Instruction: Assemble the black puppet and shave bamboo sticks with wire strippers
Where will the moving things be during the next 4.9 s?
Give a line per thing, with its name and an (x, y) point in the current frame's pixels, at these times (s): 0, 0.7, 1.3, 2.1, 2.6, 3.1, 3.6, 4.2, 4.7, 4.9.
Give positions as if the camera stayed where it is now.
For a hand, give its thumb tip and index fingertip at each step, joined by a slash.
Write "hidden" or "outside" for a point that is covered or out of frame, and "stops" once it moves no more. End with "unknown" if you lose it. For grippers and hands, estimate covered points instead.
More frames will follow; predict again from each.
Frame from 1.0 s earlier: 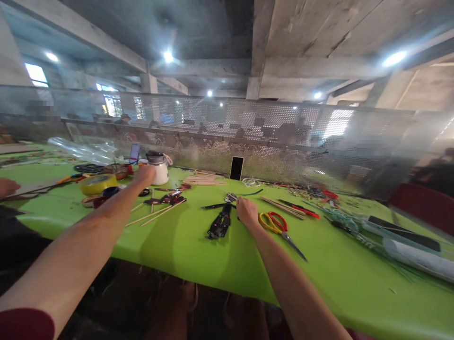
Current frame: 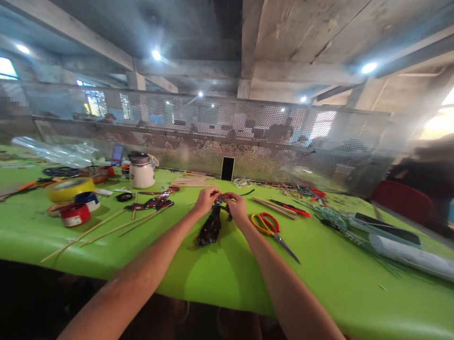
left hand: (222, 194)/(221, 198) (222, 198)/(218, 203) (224, 198)/(221, 203) (223, 203)/(223, 201) (226, 199)/(224, 199) (228, 196)/(226, 198) (224, 194)/(224, 198) (227, 199)/(228, 202) (226, 191)/(229, 196) (235, 198)/(238, 205)
right hand: (221, 196)/(222, 197) (220, 197)/(220, 199) (221, 199)/(224, 200) (224, 199)/(224, 203) (224, 199)/(224, 201) (225, 195)/(225, 198) (226, 195)/(226, 197) (225, 198)/(228, 203) (231, 190)/(234, 192) (241, 201)/(242, 202)

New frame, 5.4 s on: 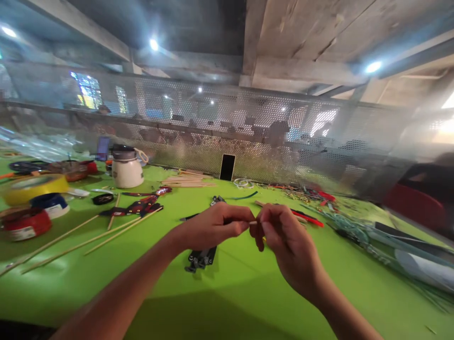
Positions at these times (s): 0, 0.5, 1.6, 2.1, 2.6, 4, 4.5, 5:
thin bamboo stick: (221, 224) (221, 231) (221, 235) (221, 236) (221, 237) (221, 238) (220, 228) (213, 221)
left hand: (246, 227)/(253, 240) (250, 232)/(255, 251) (249, 237)/(254, 256) (248, 239)/(254, 256) (249, 238)/(253, 255) (247, 238)/(248, 254) (250, 227)/(245, 240) (247, 222)/(243, 232)
right hand: (262, 224)/(260, 228) (261, 231)/(261, 236) (260, 236)/(261, 240) (260, 237)/(261, 241) (260, 237)/(262, 241) (261, 239)/(262, 244) (259, 230)/(255, 233) (253, 222)/(254, 227)

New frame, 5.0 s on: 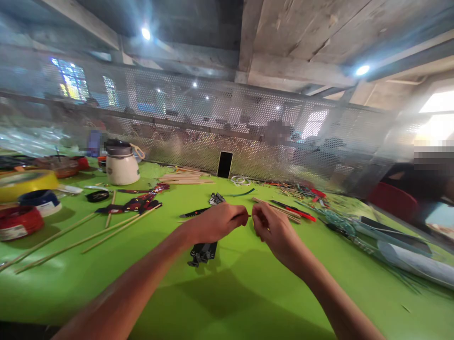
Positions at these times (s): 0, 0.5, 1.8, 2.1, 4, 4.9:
thin bamboo stick: (216, 216) (212, 214) (216, 217) (218, 215) (209, 201) (205, 201)
left hand: (249, 217)/(245, 227) (242, 215)/(242, 219) (247, 217)/(241, 228) (251, 213)/(243, 226) (220, 208)/(222, 210) (224, 205)/(224, 205)
right hand: (255, 217)/(255, 222) (249, 213)/(251, 217) (247, 217)/(246, 221) (247, 211)/(250, 214) (214, 202)/(206, 196) (224, 204)/(224, 212)

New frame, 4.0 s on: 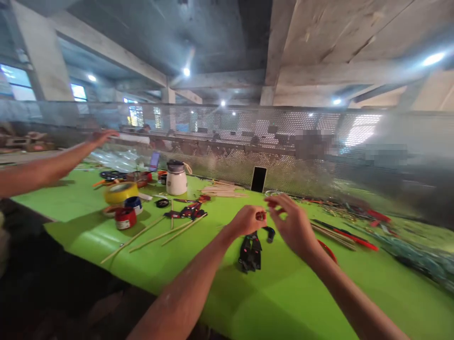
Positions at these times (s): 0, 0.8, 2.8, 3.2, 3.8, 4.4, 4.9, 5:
orange-handled wire strippers: (106, 182) (106, 182) hidden hidden hidden (270, 217) (270, 213) (272, 216)
thin bamboo stick: (250, 214) (244, 215) (234, 228) (234, 228) (234, 228) hidden hidden hidden
right hand: (265, 217)/(258, 211) (266, 219)/(265, 227) unknown

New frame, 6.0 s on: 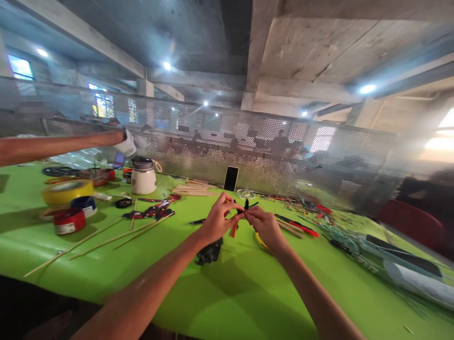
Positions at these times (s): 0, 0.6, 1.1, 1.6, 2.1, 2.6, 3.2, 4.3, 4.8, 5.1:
orange-handled wire strippers: (245, 213) (244, 214) (247, 230) (256, 231) (249, 228) (247, 230) stops
thin bamboo stick: (220, 219) (213, 215) stops
left hand: (245, 215)/(244, 212) (235, 206)/(236, 208) (232, 205)/(233, 207) (232, 205)/(232, 208) (234, 209)/(234, 211) (235, 211)/(238, 213) (235, 211)/(237, 214) (235, 215)/(234, 215) (240, 216)/(238, 216) (237, 216)/(237, 217)
right hand: (245, 214)/(243, 216) (248, 216)/(250, 213) (249, 239)/(242, 235) (254, 242)/(248, 241) (245, 239)/(247, 243) (238, 237)/(247, 246) (235, 234)/(248, 246) (237, 239)/(248, 247) stops

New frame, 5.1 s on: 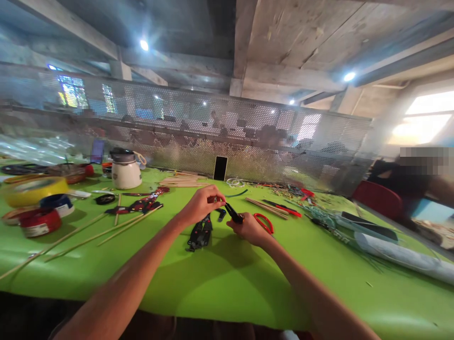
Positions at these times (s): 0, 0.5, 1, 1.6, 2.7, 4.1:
orange-handled wire strippers: (236, 218) (237, 219) (239, 220) (244, 216) (237, 265) (237, 263)
thin bamboo stick: (204, 204) (202, 205) (202, 206) (200, 210) (182, 259) (185, 256)
left hand: (226, 204)/(225, 204) (225, 205)/(225, 205) (225, 206)/(227, 207) (222, 205)/(223, 205) (214, 261)/(218, 266) (214, 257)/(219, 262)
right hand: (228, 225)/(238, 229) (229, 226)/(238, 230) (230, 226)/(240, 231) (242, 215)/(249, 230) (233, 275)/(238, 261) (233, 272)/(240, 261)

